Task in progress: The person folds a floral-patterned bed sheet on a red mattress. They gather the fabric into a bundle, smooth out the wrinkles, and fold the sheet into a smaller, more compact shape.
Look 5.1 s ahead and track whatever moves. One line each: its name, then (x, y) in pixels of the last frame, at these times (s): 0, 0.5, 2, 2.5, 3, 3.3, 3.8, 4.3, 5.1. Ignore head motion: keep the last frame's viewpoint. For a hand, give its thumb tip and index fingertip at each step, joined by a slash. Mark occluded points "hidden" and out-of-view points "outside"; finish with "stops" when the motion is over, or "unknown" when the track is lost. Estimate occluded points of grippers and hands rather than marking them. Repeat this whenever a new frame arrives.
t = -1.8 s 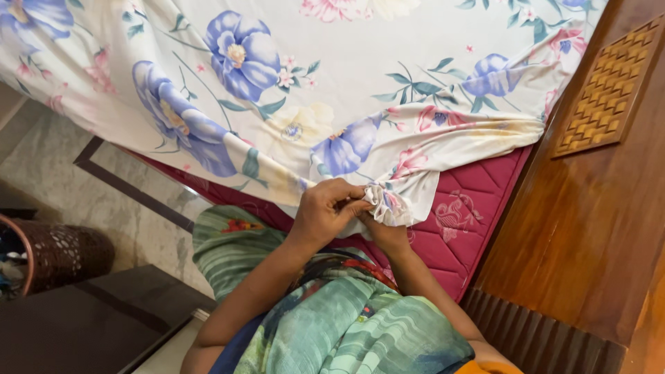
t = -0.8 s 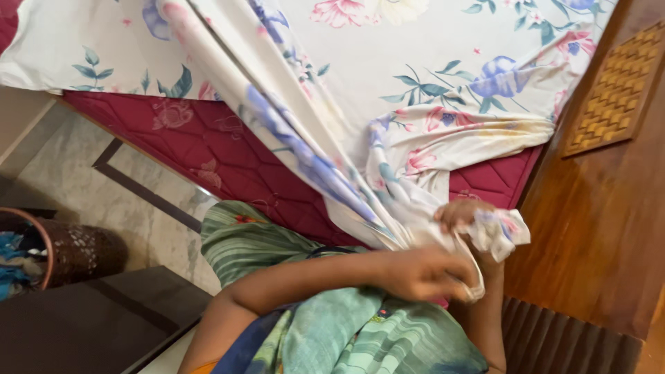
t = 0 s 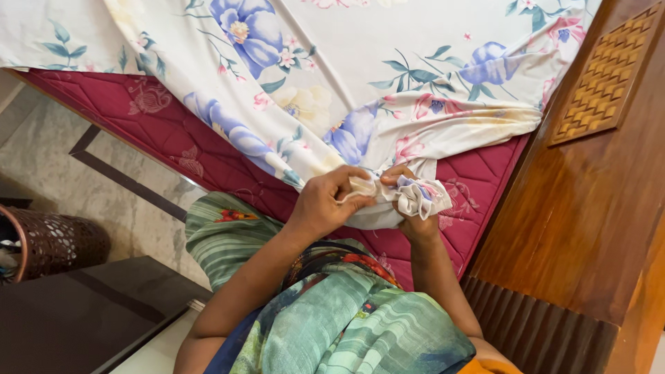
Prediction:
left hand: (371, 204)/(365, 183) (378, 208)/(381, 197) (391, 224)/(392, 212) (378, 203)/(376, 192) (344, 182)/(340, 174) (335, 179)/(334, 167) (377, 218)/(372, 209) (431, 228)/(433, 228) (396, 208)/(399, 191)
right hand: (395, 197)/(389, 179) (394, 195)/(379, 176) (392, 210)/(388, 191) (366, 225)/(372, 181) (394, 201)/(393, 194) (394, 201)/(398, 194) (430, 197)/(430, 191) (482, 214)/(480, 202) (406, 210)/(405, 172)

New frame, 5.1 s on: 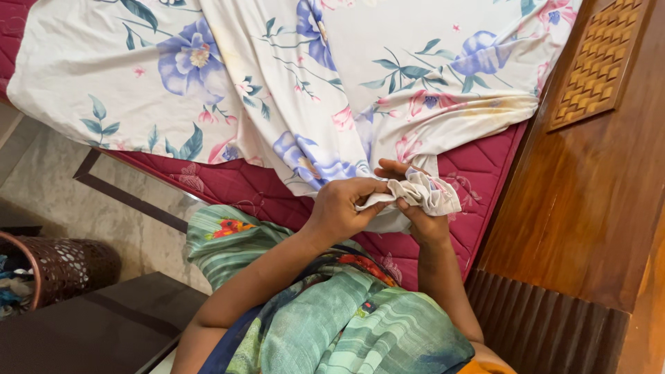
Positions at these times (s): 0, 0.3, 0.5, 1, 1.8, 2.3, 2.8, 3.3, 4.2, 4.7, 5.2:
white floral bed sheet: (312, 88) (308, 91) (307, 93) (309, 97) (306, 98) (304, 99) (303, 100) (301, 102) (301, 101) (300, 105) (314, 106)
left hand: (386, 204)/(388, 187) (390, 202)/(388, 189) (377, 207)/(372, 187) (389, 232)/(398, 217) (343, 192)/(344, 183) (414, 280)/(433, 277) (399, 200)/(394, 189) (346, 192)/(344, 183) (381, 214)/(379, 203) (301, 167)/(300, 140) (319, 174)/(327, 152)
right hand: (397, 205)/(393, 167) (382, 208)/(389, 181) (393, 201)/(400, 191) (403, 227)/(389, 190) (399, 196)/(401, 186) (414, 221)/(408, 215) (397, 224)/(391, 172) (391, 197)/(393, 185) (363, 208)/(372, 183) (371, 222)/(368, 197) (436, 235)/(434, 213)

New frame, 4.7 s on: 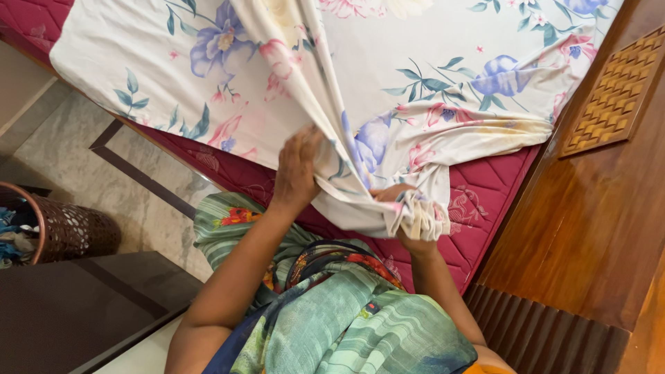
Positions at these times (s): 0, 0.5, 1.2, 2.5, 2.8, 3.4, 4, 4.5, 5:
white floral bed sheet: (327, 99) (337, 103) (346, 108) (353, 49) (360, 34) (370, 25) (393, 32) (395, 36) (384, 53)
left hand: (319, 160)/(322, 132) (333, 171)/(343, 150) (347, 202)/(322, 161) (364, 130)/(364, 127) (365, 133)/(368, 130) (333, 166)/(329, 168) (413, 77)/(402, 46) (405, 96)/(403, 98) (407, 166)/(406, 169)
right hand: (384, 219)/(384, 194) (447, 239)/(447, 218) (445, 193)/(452, 186) (444, 171)/(443, 163) (430, 150)/(430, 138) (401, 150)/(388, 141) (486, 108)/(492, 107) (468, 98)/(469, 100) (507, 143)/(512, 143)

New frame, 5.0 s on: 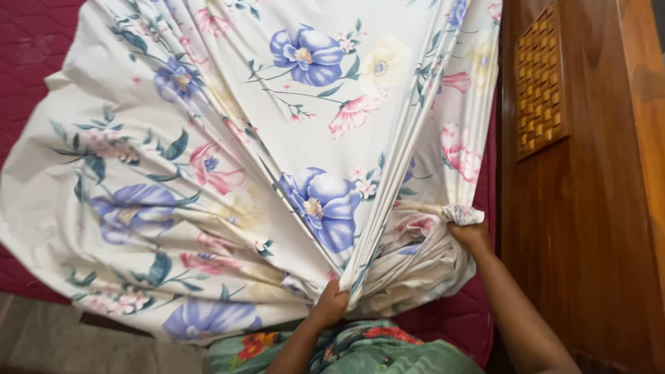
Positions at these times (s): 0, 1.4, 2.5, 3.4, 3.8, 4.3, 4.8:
white floral bed sheet: (275, 171) (201, 293) (104, 357) outside (94, 364) outside (108, 362)
left hand: (346, 292)/(349, 289) (245, 308)/(231, 276) outside outside outside outside outside
right hand: (447, 220)/(453, 213) outside outside outside outside outside outside

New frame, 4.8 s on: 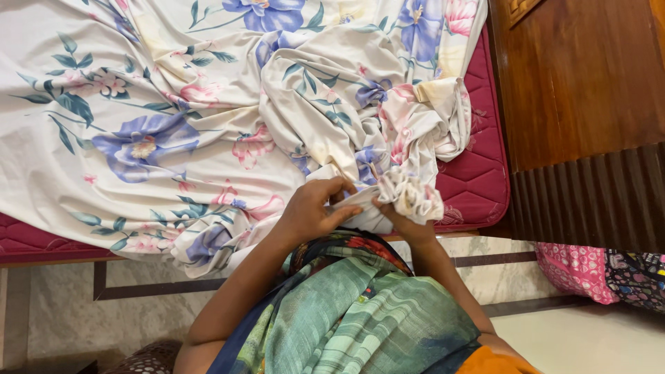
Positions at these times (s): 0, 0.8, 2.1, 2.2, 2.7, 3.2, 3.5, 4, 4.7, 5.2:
white floral bed sheet: (251, 114) (248, 117) (253, 112) (253, 108) (266, 94) (290, 75) (301, 70) (295, 71) (300, 64) (303, 65)
left hand: (357, 209)/(350, 194) (356, 209)/(345, 196) (355, 175)/(353, 167) (372, 170)/(370, 160) (408, 155)/(399, 151) (420, 94)/(414, 90) (451, 110)/(449, 98) (416, 150)/(405, 146) (429, 140)/(417, 127) (445, 133)/(434, 121)
right hand: (375, 205)/(382, 180) (369, 206)/(375, 187) (389, 181)/(394, 162) (380, 185)/(385, 159) (421, 157)/(427, 142) (452, 121)/(460, 97) (442, 140)/(440, 95) (450, 130)/(452, 112) (433, 144)/(434, 120) (430, 162)/(423, 127)

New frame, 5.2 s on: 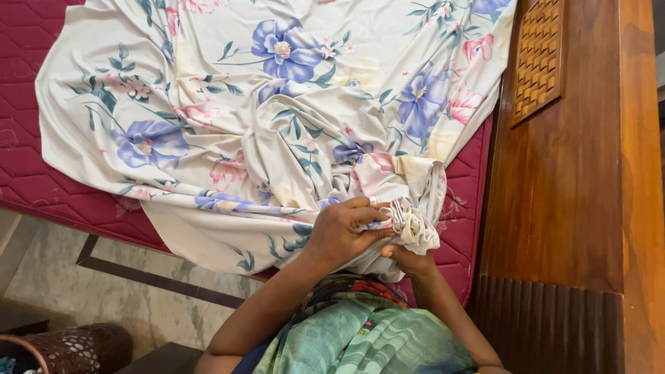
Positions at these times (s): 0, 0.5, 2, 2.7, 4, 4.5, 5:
white floral bed sheet: (279, 135) (281, 136) (275, 143) (289, 143) (268, 126) (270, 133) (264, 131)
left hand: (393, 235)/(386, 219) (354, 223)/(356, 210) (359, 227)/(359, 215) (383, 222)/(384, 211) (359, 234)/(361, 221) (327, 218)/(331, 209) (343, 220)/(344, 208)
right hand: (383, 251)/(385, 214) (430, 197)/(436, 184) (405, 216)/(410, 189) (394, 225)/(408, 198) (352, 243)/(374, 207) (367, 227)/(387, 198) (343, 235)/(366, 196)

